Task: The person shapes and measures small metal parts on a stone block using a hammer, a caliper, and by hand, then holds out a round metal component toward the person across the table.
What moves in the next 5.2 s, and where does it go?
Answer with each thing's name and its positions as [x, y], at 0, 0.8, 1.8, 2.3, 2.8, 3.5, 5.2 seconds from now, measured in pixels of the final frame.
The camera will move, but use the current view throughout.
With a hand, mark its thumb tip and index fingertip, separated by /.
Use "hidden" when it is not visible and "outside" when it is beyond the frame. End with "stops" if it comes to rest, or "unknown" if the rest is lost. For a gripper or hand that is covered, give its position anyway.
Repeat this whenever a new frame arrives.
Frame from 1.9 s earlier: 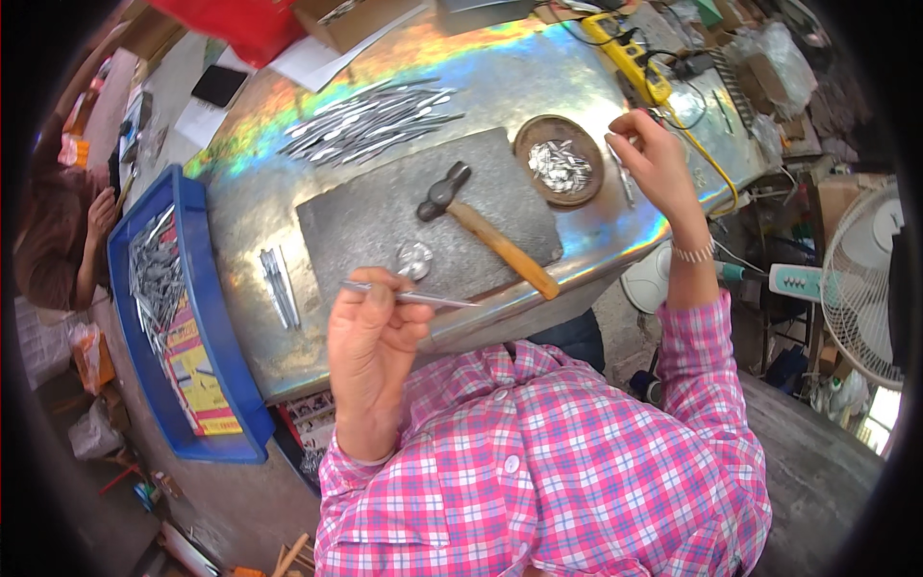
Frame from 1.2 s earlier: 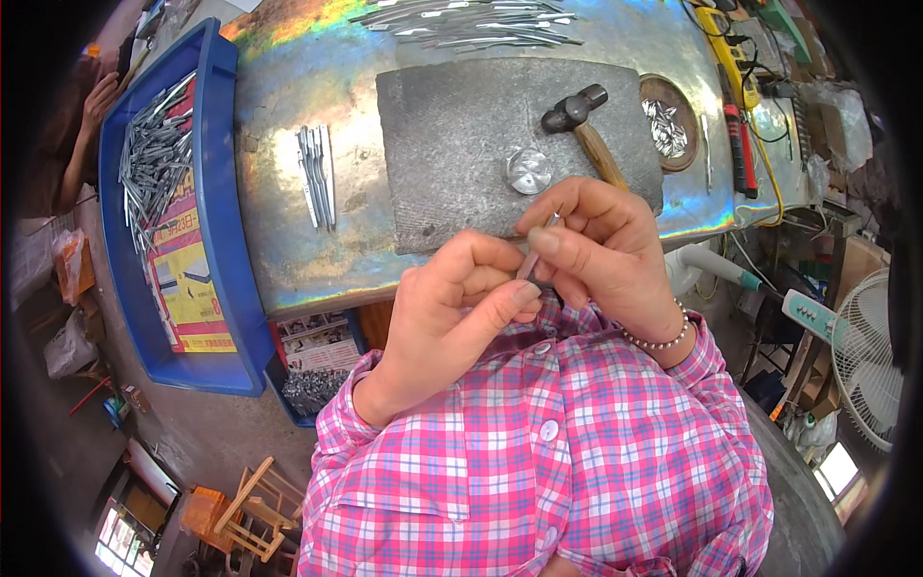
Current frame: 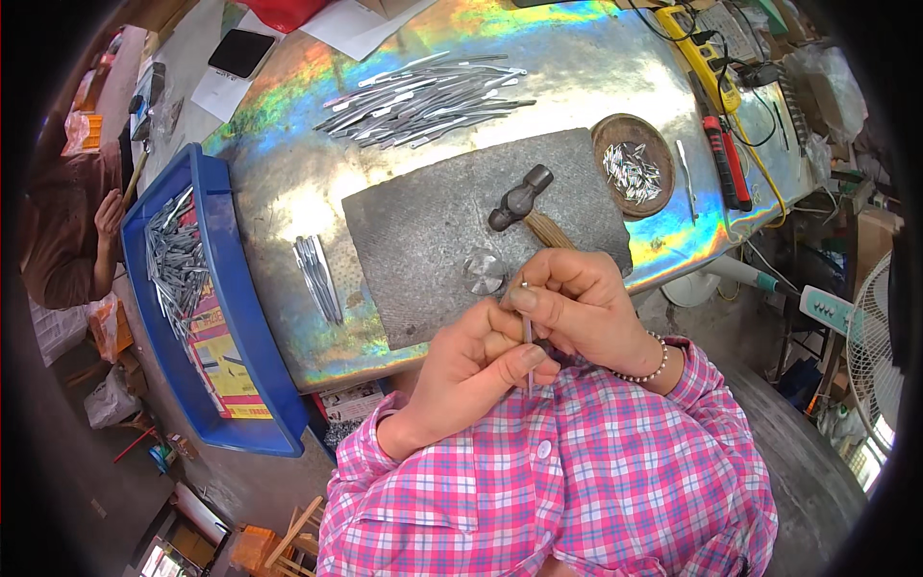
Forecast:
slim silver metal rod: [528, 338] [531, 340] [538, 335] [543, 332] [526, 352] [438, 327] [314, 285]
left hand: [531, 353]/[526, 343] [537, 354]/[530, 337] [543, 343]/[535, 343] [555, 348]/[536, 342] [523, 360]/[526, 360] [427, 354]/[430, 344] [306, 258]/[279, 246]
right hand: [518, 297]/[518, 305] [531, 292]/[514, 302] [532, 304]/[536, 302] [550, 296]/[538, 299] [520, 316]/[519, 320] [483, 342]/[478, 317] unknown

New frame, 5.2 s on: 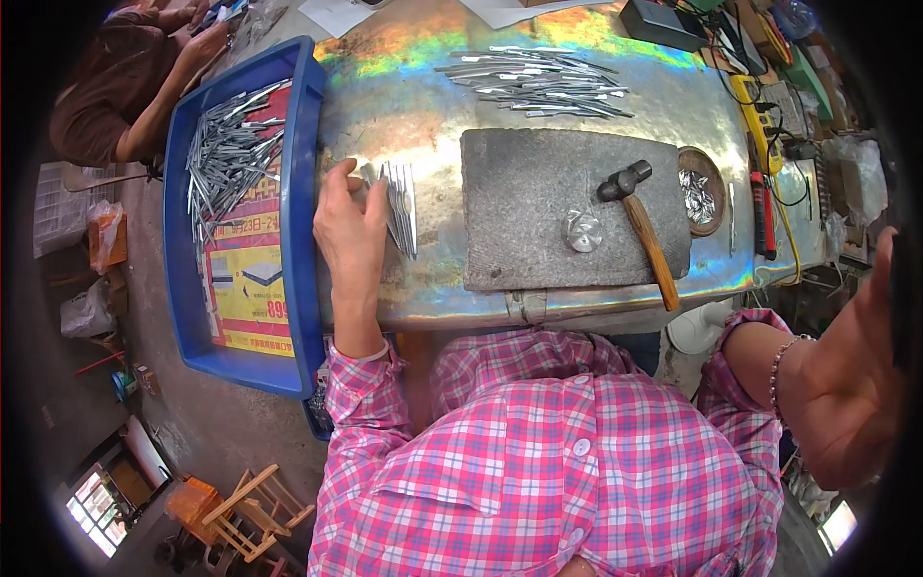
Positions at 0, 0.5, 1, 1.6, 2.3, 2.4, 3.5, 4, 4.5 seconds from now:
left hand: [377, 188]/[351, 167] [377, 188]/[356, 166] [170, 485]/[117, 445] [144, 511]/[109, 482] [403, 256]/[369, 220] [408, 249]/[372, 214] [382, 189]/[390, 161] [401, 248]/[382, 217] [382, 243]/[361, 221]

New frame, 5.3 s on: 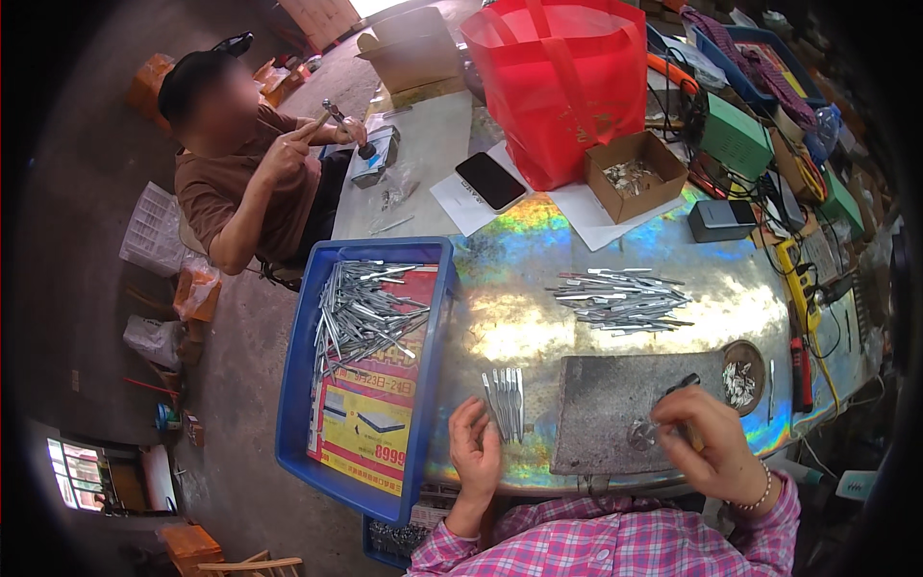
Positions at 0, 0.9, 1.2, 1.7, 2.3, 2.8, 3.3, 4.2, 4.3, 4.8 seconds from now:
wooden-handled ball-peen hammer: [688, 418] [694, 417] [696, 417] [698, 416] [699, 415] [699, 416] [699, 415] [715, 412] stops
right hand: [659, 453]/[654, 432] [700, 438]/[705, 408] [705, 436]/[706, 407] [706, 435]/[708, 404] [702, 429]/[707, 406] stops

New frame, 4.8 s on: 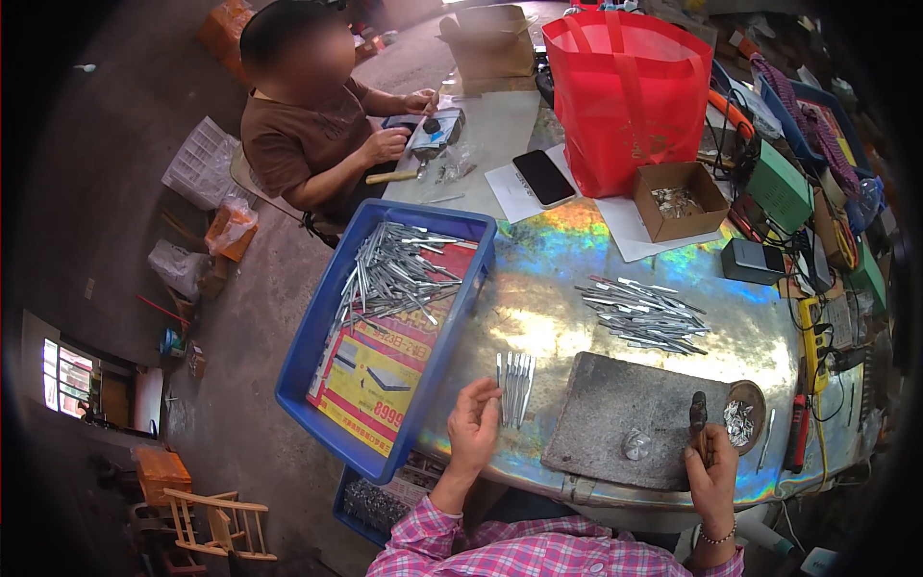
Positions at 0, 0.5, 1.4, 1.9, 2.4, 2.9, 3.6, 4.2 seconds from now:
round silver metal die: [637, 444] [637, 444] [637, 444] [637, 444] [638, 441] [483, 214] [385, 184] [386, 182]

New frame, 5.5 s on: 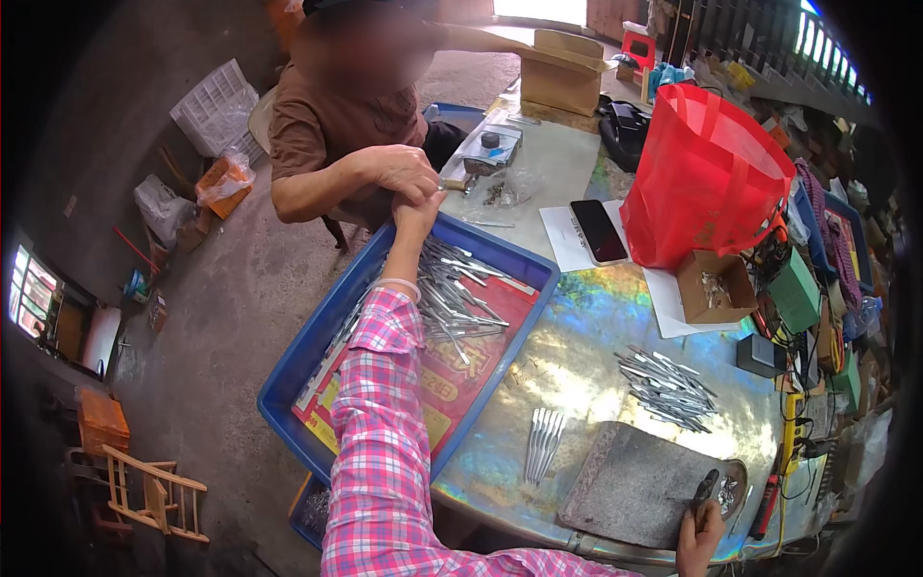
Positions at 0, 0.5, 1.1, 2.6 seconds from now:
round silver metal die: hidden [431, 182] [424, 183] [633, 518]
left hand: [446, 192]/[429, 180] [439, 191]/[425, 182] [436, 193]/[409, 161] [623, 529]/[659, 500]

